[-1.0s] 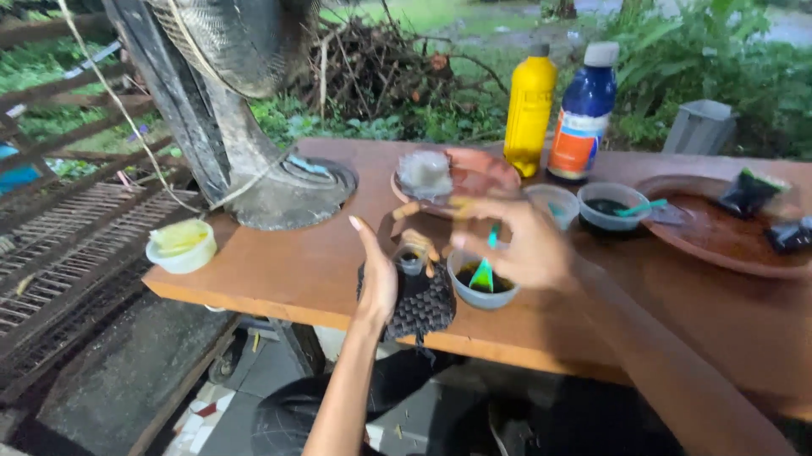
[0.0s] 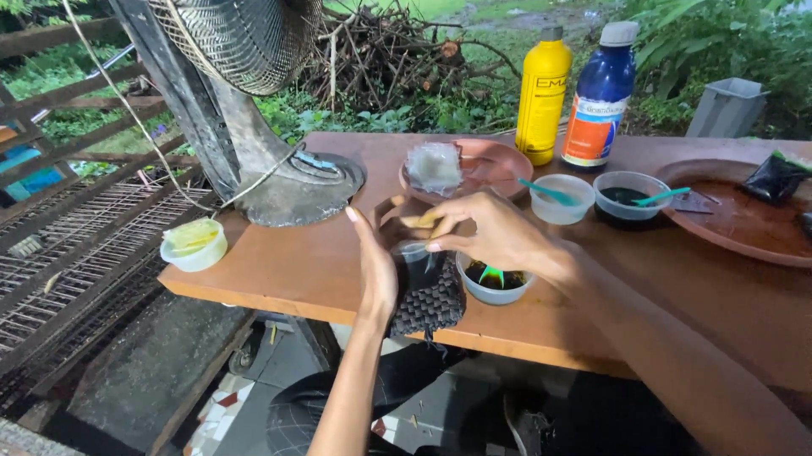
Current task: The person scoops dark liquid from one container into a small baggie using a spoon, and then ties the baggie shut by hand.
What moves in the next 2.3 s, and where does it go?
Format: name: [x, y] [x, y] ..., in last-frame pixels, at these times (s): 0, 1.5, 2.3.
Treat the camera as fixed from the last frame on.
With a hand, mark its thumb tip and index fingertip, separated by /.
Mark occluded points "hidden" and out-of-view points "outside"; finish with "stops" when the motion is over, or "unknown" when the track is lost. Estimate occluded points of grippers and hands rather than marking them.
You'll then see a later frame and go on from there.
left hand: [346, 210]/[404, 195] [403, 250]/[375, 223] [400, 251]/[373, 224]

